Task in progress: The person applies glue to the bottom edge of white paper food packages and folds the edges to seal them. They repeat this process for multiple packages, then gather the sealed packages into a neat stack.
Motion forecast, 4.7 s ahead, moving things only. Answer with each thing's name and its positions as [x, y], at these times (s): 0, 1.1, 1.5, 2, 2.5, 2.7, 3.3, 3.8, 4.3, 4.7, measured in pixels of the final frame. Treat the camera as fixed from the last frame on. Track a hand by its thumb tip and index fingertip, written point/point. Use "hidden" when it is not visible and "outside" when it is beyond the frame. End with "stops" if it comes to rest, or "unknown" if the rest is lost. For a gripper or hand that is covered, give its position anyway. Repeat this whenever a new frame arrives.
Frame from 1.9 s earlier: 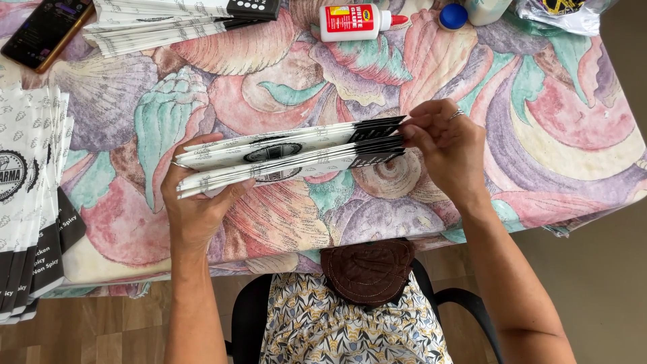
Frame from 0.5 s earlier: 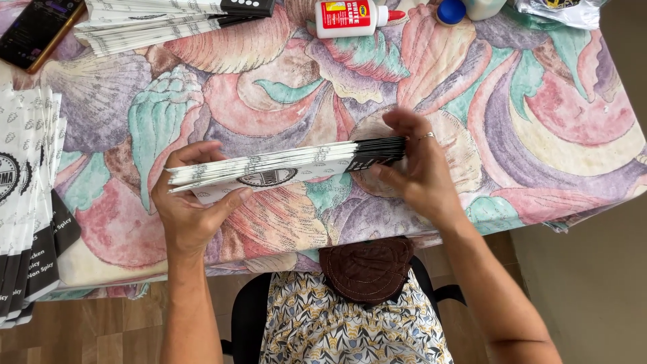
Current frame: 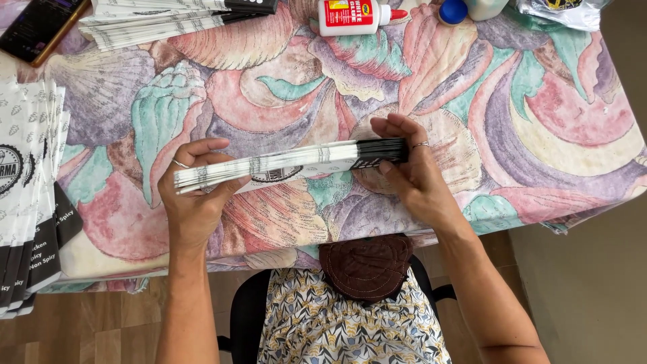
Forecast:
stack of folded shawarma packages: [291, 167] outside outside outside outside [227, 363] [302, 237] [259, 198] [259, 191] outside
left hand: [248, 175]/[221, 144] [373, 299]/[357, 301] outside/[367, 358] [297, 292]/[290, 291] [334, 302]/[332, 293] [289, 291]/[286, 300] [233, 266]/[223, 230] [237, 203]/[194, 169] [213, 191]/[188, 170] outside
right hand: [381, 172]/[384, 122] [370, 304]/[363, 276] outside [405, 285]/[400, 260] [345, 305]/[341, 295] [392, 262]/[382, 258] [441, 183]/[443, 170] [358, 189]/[365, 134] [373, 162]/[377, 150] outside

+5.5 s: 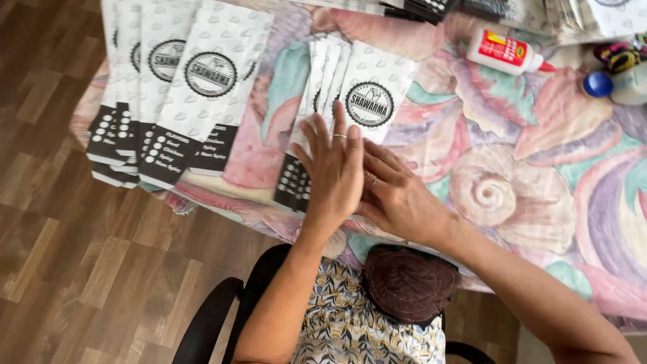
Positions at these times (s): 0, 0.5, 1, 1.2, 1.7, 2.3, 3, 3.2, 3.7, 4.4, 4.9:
small bunch of shawarma packages: [323, 116] [356, 137] stops
white and black shawarma package: [366, 116] [467, 154] [462, 160] [462, 160] [463, 163] [492, 171] outside outside stops
white and black shawarma package: hidden [385, 140] [390, 140] [390, 140] [390, 140] [395, 141] [525, 175] [524, 176] [532, 178] [528, 177] [521, 175]
left hand: [356, 130]/[337, 101] [401, 189]/[415, 164] [448, 258]/[448, 249] [448, 255]/[447, 250] [449, 243]/[452, 242] [392, 221]/[421, 195] [506, 245]/[532, 229] [490, 262]/[495, 257] [497, 265]/[496, 262] [497, 254]/[500, 256] [502, 258]/[517, 241]
right hand: [344, 202]/[345, 170] [478, 225]/[477, 212] [467, 255]/[472, 247] [470, 254]/[471, 248] [475, 249]/[479, 249] [504, 257]/[503, 237] outside [555, 274]/[554, 275] [528, 268]/[528, 267] [535, 264]/[536, 264] [602, 277]/[608, 270]

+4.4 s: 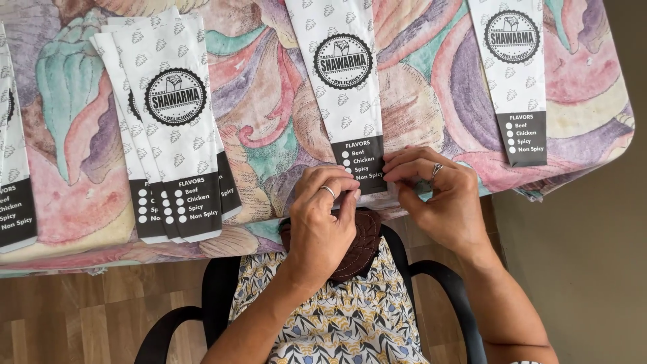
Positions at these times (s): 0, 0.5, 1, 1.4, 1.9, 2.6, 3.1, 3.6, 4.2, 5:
small bunch of shawarma packages: [167, 127] [167, 127] [167, 127] [167, 127] [181, 123] [202, 104] [127, 118] [115, 130] stops
white and black shawarma package: [346, 91] [345, 90] [473, 72] stops
white and black shawarma package: [179, 125] [179, 125] [179, 125] [179, 125] [215, 115] [295, 117] [354, 94] [339, 82] [327, 89] [342, 87]
white and black shawarma package: hidden hidden hidden hidden hidden [282, 138] [215, 116] [196, 123] stops
left hand: [356, 186]/[357, 189] [367, 188]/[372, 164] [484, 168]/[488, 144] [491, 168]/[494, 147] [240, 203]/[237, 148] [269, 123]/[246, 83] [194, 135]/[167, 95] [341, 198]/[340, 176] [351, 192]/[344, 192] [347, 187]/[352, 165]
right hand: [392, 181]/[387, 183] [459, 165]/[457, 157] [533, 154]/[534, 141] [543, 155]/[549, 143] [430, 159]/[431, 147] [354, 205]/[344, 199] [375, 201]/[372, 178] [348, 205]/[349, 183] [358, 188]/[362, 189] [393, 174]/[390, 172]

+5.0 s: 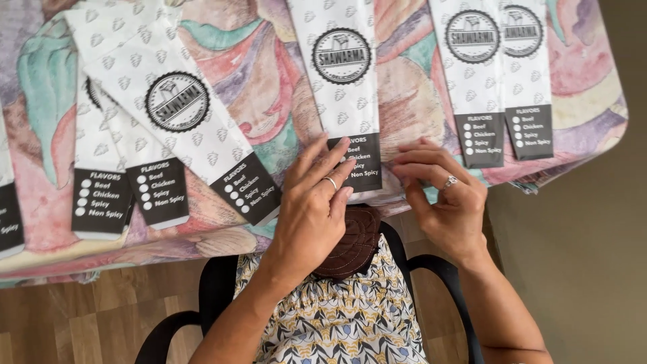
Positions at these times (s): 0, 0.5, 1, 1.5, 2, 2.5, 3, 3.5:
white and black shawarma package: [344, 85] [423, 72] [418, 73] [406, 73] stops
white and black shawarma package: [193, 122] [193, 122] [193, 122] [278, 103] [286, 96] stops
left hand: [350, 187]/[355, 164] [428, 174]/[429, 148] [417, 181]/[422, 156] [303, 186]/[287, 144] [308, 211]/[304, 195] [302, 199]/[300, 199] [302, 197]/[299, 201] [292, 194]/[295, 193]
right hand: [397, 173]/[394, 171] [484, 162]/[481, 158] [483, 161]/[482, 158] [314, 227]/[316, 190] [314, 214]/[313, 193] [311, 195]/[317, 197] [311, 195]/[317, 198] [315, 194]/[322, 194]

